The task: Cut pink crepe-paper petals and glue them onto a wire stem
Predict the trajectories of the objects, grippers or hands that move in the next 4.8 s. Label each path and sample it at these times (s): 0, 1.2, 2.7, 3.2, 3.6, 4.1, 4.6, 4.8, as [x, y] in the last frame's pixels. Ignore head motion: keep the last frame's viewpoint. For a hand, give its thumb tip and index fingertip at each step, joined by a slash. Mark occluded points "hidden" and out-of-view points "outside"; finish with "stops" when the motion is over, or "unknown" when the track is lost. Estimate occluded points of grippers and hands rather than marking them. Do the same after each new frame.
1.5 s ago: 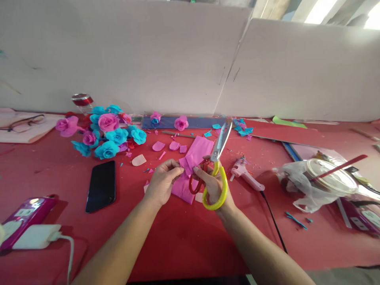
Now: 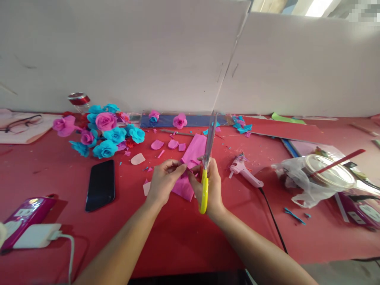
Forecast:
yellow and red handled scissors: [206, 166] [215, 163] [210, 162] [206, 163] [209, 160] stops
left hand: [187, 166]/[185, 167] [181, 167]/[177, 160] [183, 168]/[177, 158] [189, 170]/[187, 168] [185, 169]/[181, 164] [185, 168]/[181, 162] [133, 159]/[136, 153] [140, 161]/[141, 160]
right hand: [189, 172]/[196, 161] [198, 165]/[204, 158] [192, 170]/[200, 156] [190, 175]/[196, 159] [190, 170]/[197, 156] [189, 171]/[195, 156] [193, 170]/[199, 157] [194, 170]/[198, 158]

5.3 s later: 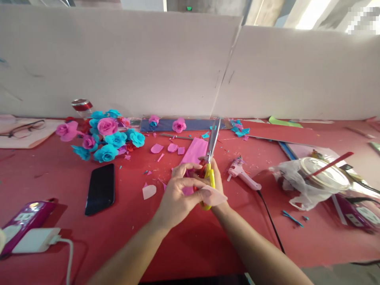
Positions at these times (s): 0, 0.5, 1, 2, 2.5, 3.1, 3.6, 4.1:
yellow and red handled scissors: [209, 164] [212, 164] [212, 165] [208, 164] [214, 163] [212, 163] [196, 162] [184, 176]
small folded pink crepe-paper piece: [191, 173] [189, 170] [186, 166] [182, 173] [183, 165] [187, 171] [164, 161] [154, 157]
large pale pink petal template: [213, 196] [187, 171] [187, 170] [178, 168] [185, 167] [184, 170] [152, 155] [144, 154]
left hand: [207, 189]/[205, 192] [187, 169]/[185, 169] [186, 168]/[184, 168] [181, 165]/[171, 163] [190, 171]/[180, 158] [189, 172]/[189, 165] [164, 159]/[160, 160] [160, 161]/[154, 153]
right hand: [195, 173]/[200, 161] [191, 172]/[199, 159] [190, 170]/[200, 156] [191, 170]/[197, 160] [193, 168]/[202, 157] [191, 170]/[199, 159] [187, 173]/[194, 157] [179, 189]/[182, 169]

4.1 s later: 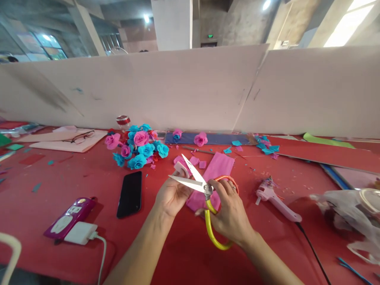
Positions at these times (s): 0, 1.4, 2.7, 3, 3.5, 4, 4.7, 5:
yellow and red handled scissors: [208, 192] [214, 194] [211, 197] [211, 197] [212, 196] [236, 185] [219, 189] [217, 190]
small folded pink crepe-paper piece: [181, 169] [183, 171] [185, 168] [184, 169] [185, 172] [209, 194] [189, 171] [184, 170]
large pale pink petal template: [180, 169] [180, 169] [182, 170] [182, 171] [183, 173] [206, 193] [190, 176] [186, 177]
left hand: [187, 174]/[182, 166] [184, 171]/[181, 171] [188, 174]/[184, 172] [189, 174]/[185, 173] [189, 174]/[186, 174] [213, 199]/[210, 182] [192, 173]/[189, 172] [187, 173]/[184, 172]
right hand: [203, 205]/[207, 185] [207, 201]/[209, 187] [206, 205]/[206, 190] [209, 207]/[206, 192] [208, 204]/[208, 194] [216, 193]/[223, 182] [209, 207]/[215, 185] [208, 206]/[213, 188]

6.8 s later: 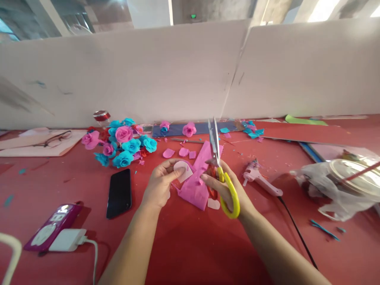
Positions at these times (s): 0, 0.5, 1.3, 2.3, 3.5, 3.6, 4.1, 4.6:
yellow and red handled scissors: [218, 168] [232, 163] [206, 184] [217, 171] [225, 168] stops
small folded pink crepe-paper piece: [185, 167] [204, 169] [181, 168] [182, 167] [198, 175] [198, 176] [200, 176] [196, 172]
large pale pink petal template: [183, 171] [190, 193] [191, 207] stops
left hand: [185, 168]/[182, 162] [193, 194]/[195, 173] [185, 168]/[183, 163] [182, 169]/[180, 166] [194, 179]/[199, 171] [194, 180]/[199, 170] [195, 174]/[195, 171] [197, 172]/[193, 172]
right hand: [203, 175]/[206, 166] [215, 169]/[220, 159] [206, 186]/[202, 175] [199, 180]/[206, 165] [206, 175]/[211, 165] [207, 174]/[212, 165] stops

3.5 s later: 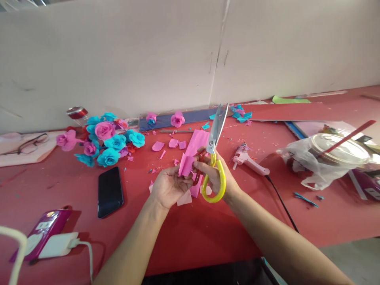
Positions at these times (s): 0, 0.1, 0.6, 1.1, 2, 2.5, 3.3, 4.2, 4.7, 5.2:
yellow and red handled scissors: [212, 154] [213, 154] [214, 154] [213, 154] [210, 159] [211, 157] [208, 157] [211, 156] [194, 161] [190, 168]
small folded pink crepe-paper piece: [186, 165] [186, 165] [188, 166] [184, 162] [185, 162] [188, 166] [175, 159] [186, 163] [156, 151] [156, 154]
left hand: [184, 169]/[188, 161] [183, 170]/[187, 160] [184, 164]/[183, 161] [184, 161]/[182, 162] [185, 162]/[180, 161] [186, 166]/[182, 156] [176, 160]/[174, 158] [191, 167]/[188, 160] [160, 154]/[158, 151] [162, 157]/[160, 153]
right hand: [194, 163]/[199, 153] [194, 163]/[199, 153] [196, 162]/[202, 153] [194, 163]/[202, 154] [192, 165]/[200, 157] [192, 164]/[197, 155] [192, 164]/[196, 156] [192, 167]/[199, 153] [187, 177]/[190, 157] [183, 177]/[185, 160]

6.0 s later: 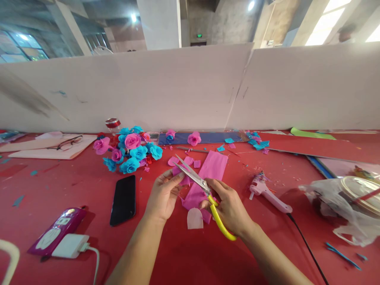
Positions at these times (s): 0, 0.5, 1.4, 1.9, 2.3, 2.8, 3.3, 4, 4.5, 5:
yellow and red handled scissors: [209, 194] [209, 194] [211, 191] [209, 194] [209, 195] [224, 177] [219, 178] [216, 179] [218, 179] [219, 178]
small folded pink crepe-paper piece: [179, 172] [177, 171] [175, 175] [173, 178] [174, 178] [164, 161] [174, 159] stops
left hand: [185, 174]/[183, 171] [183, 174]/[181, 170] [179, 173]/[175, 168] [182, 181]/[181, 173] [182, 181]/[184, 175] [161, 159]/[165, 160] [173, 161]/[179, 151] [173, 159]/[176, 151] [174, 167]/[178, 163] [172, 160]/[171, 161]
right hand: [200, 200]/[202, 184] [199, 203]/[203, 190] [202, 203]/[205, 183] [201, 203]/[203, 185] [202, 201]/[205, 188] [214, 181]/[215, 181] [211, 183]/[213, 183] [208, 184]/[211, 184] [209, 183]/[212, 185] [210, 181]/[213, 184]

